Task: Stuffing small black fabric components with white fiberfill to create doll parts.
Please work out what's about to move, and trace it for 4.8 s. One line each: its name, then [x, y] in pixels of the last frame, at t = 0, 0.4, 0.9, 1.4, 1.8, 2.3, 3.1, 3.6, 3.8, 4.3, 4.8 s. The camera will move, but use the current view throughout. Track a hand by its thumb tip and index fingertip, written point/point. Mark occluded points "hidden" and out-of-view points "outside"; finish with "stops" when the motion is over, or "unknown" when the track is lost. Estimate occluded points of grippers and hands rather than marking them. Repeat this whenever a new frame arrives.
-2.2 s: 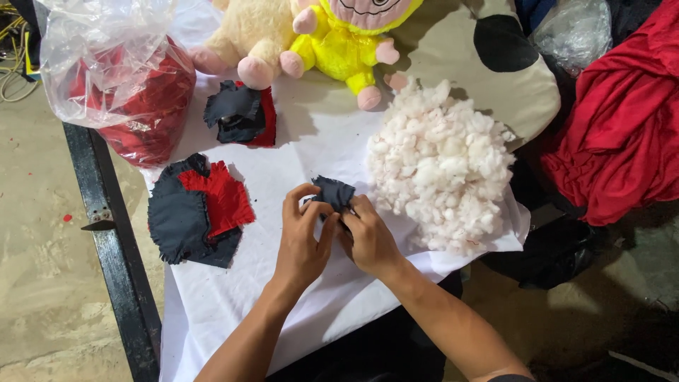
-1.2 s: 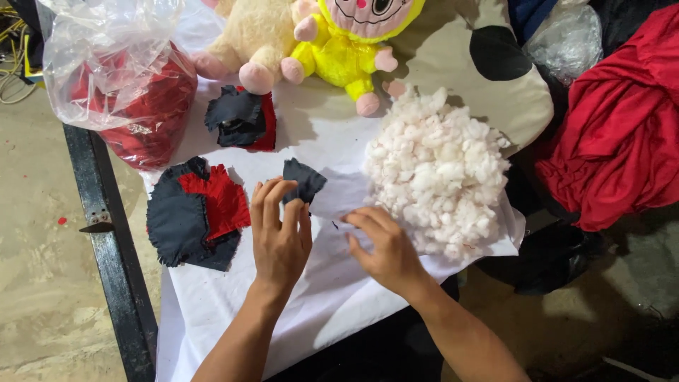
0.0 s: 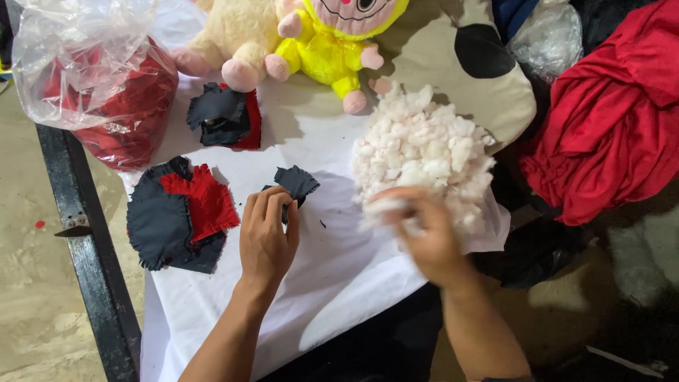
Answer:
small black fabric doll part: [291, 188] [294, 188] [296, 189] [297, 189] [296, 189] [297, 190] [306, 191] [304, 189] [305, 191] [318, 201] [315, 202]
white fiberfill tuft: [388, 209] [335, 227] [346, 235] [345, 230] [345, 225] [344, 218] [327, 211] [317, 210] [319, 212] hidden hidden
white fiberfill tuft: [371, 218] [317, 234] [326, 242] stops
left hand: [292, 202]/[292, 206] [292, 203]/[293, 205] [296, 204]/[297, 207] [294, 203]/[297, 205] [295, 204]/[296, 206] [296, 206]/[299, 205] [308, 209]/[311, 216] [303, 207]/[305, 212] [306, 212]/[309, 216] [312, 215]/[313, 218] [316, 217]/[316, 219]
right hand: [380, 211]/[379, 197] [331, 232]/[326, 222] [337, 238]/[339, 232] [345, 235]/[344, 236] [361, 251]/[356, 251] [337, 226]/[333, 208] [322, 214]/[326, 202] [319, 214]/[317, 205] [320, 212]/[332, 200] [320, 216]/[322, 210] [317, 213]/[321, 202]

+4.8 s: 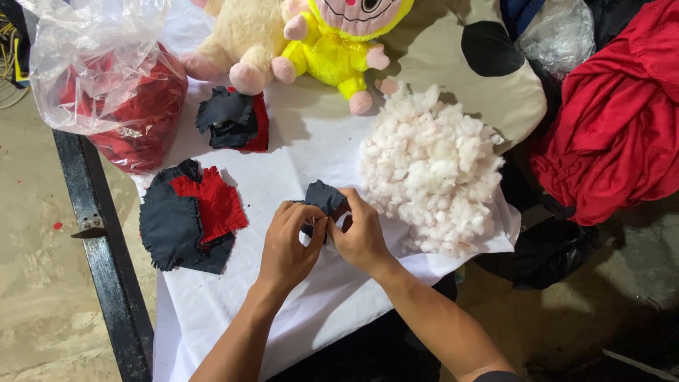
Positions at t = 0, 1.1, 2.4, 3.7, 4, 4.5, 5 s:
small black fabric doll part: [321, 203] [318, 221] [320, 224] [300, 221] [293, 219] [295, 210] [305, 206]
white fiberfill tuft: [331, 243] [331, 243] [331, 243] [331, 243] [339, 251] [339, 219] [342, 214]
left hand: [323, 218]/[323, 220] [322, 218]/[309, 193] [326, 231]/[308, 188] [304, 213]/[284, 192] [303, 209]/[272, 183] [300, 223]/[296, 220] [304, 207]/[304, 208]
right hand: [324, 214]/[327, 203] [328, 211]/[332, 198] [323, 216]/[323, 201] [338, 211]/[337, 213] [337, 261]/[336, 241] [337, 217]/[344, 218] [347, 214]/[346, 205]

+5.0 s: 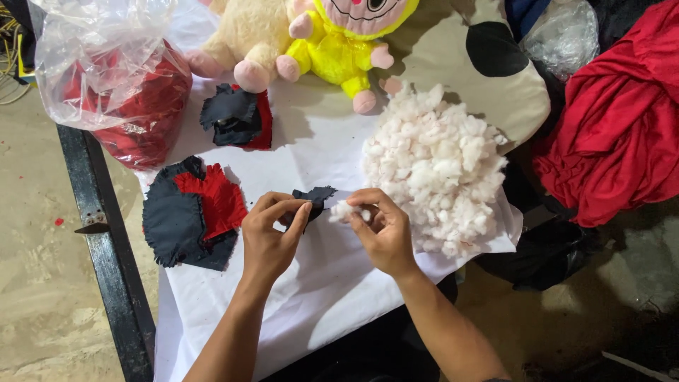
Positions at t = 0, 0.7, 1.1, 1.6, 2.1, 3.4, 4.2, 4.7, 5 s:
small black fabric doll part: [308, 205] [313, 206] [309, 205] [312, 207] [313, 207] [319, 211] [314, 218] [322, 228] [321, 227]
white fiberfill tuft: [346, 212] [324, 212] [318, 207] [319, 209] hidden hidden hidden hidden hidden
left hand: [307, 206]/[307, 207] [316, 211]/[318, 208] [310, 207]/[311, 205] [313, 210]/[313, 206] [309, 205]/[310, 206] [324, 226]/[321, 189] [306, 206]/[315, 207] [315, 213]/[321, 217] [310, 209]/[317, 213]
right hand: [350, 213]/[349, 204] [326, 214]/[325, 209] [325, 215]/[322, 205] [321, 217]/[318, 218] [321, 218]/[317, 216] [320, 222]/[325, 212] [313, 233]/[323, 226] [315, 238]/[317, 239] [316, 232]/[323, 229]

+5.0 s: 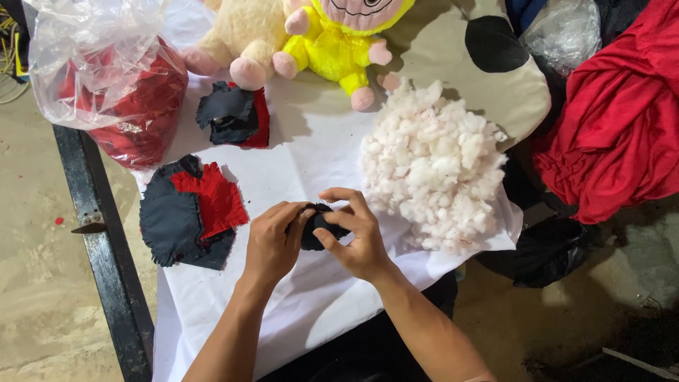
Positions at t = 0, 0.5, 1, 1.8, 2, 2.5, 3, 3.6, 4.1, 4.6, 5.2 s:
small black fabric doll part: [319, 226] [320, 222] [320, 222] [322, 220] [323, 223] [323, 219] [319, 202] [317, 201] [313, 193] stops
white fiberfill tuft: hidden hidden hidden hidden hidden hidden hidden hidden hidden [445, 178] [361, 218]
left hand: [308, 208]/[315, 212] [327, 234]/[321, 209] [311, 212]/[310, 227] [321, 225]/[321, 209] [320, 221]/[321, 212] [323, 233]/[320, 205] [315, 224]/[315, 219] [307, 222]/[310, 220] [304, 214]/[311, 206] stops
right hand: [314, 232]/[321, 228] [324, 219]/[340, 222] [332, 215]/[347, 196] [319, 230]/[337, 197] [322, 231]/[338, 204] [330, 218]/[336, 203] [336, 220]/[331, 195] [350, 230]/[346, 210] [413, 188]/[435, 168] [452, 181]/[450, 170] [368, 226]/[377, 229]

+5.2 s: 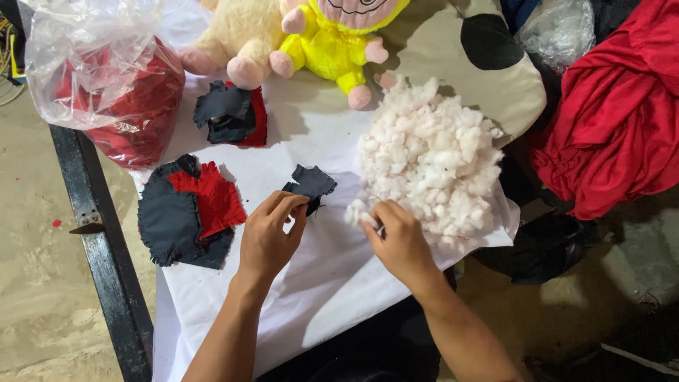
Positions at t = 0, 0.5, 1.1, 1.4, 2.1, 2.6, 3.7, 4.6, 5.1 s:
small black fabric doll part: [309, 187] [308, 186] [307, 187] [310, 188] [310, 188] [305, 203] [314, 209] [316, 211] [318, 215]
white fiberfill tuft: [359, 214] [363, 220] [362, 220] [362, 220] [314, 207] [312, 207] hidden hidden hidden
right hand: [366, 223]/[375, 226] [368, 227]/[367, 228] [390, 255]/[373, 225] [394, 248]/[384, 214] [318, 214]/[316, 206] [321, 211]/[311, 203] [310, 225]/[309, 212] [315, 218]/[320, 197] [334, 201]/[334, 205]

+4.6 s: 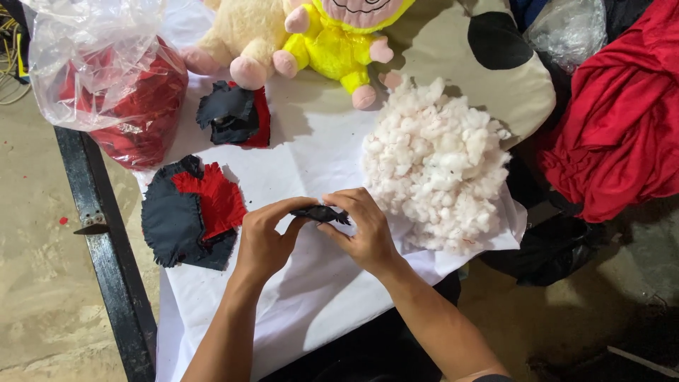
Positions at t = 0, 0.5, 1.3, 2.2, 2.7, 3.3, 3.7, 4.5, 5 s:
small black fabric doll part: [319, 214] [321, 218] [310, 216] [288, 115] [294, 115] stops
left hand: [309, 216]/[318, 201] [307, 212]/[313, 206] [307, 214]/[288, 178] [232, 193]/[220, 177] [218, 192]/[205, 178] [215, 193]/[214, 182] [186, 188]/[185, 172] [225, 234]/[219, 213] [220, 234]/[216, 219]
right hand: [319, 221]/[324, 200] [337, 204]/[338, 208] [311, 204]/[313, 175] [281, 119]/[282, 103] [229, 141]/[202, 104] [223, 134]/[206, 106] [227, 130]/[210, 107] [292, 257]/[300, 249] [292, 241]/[305, 243]

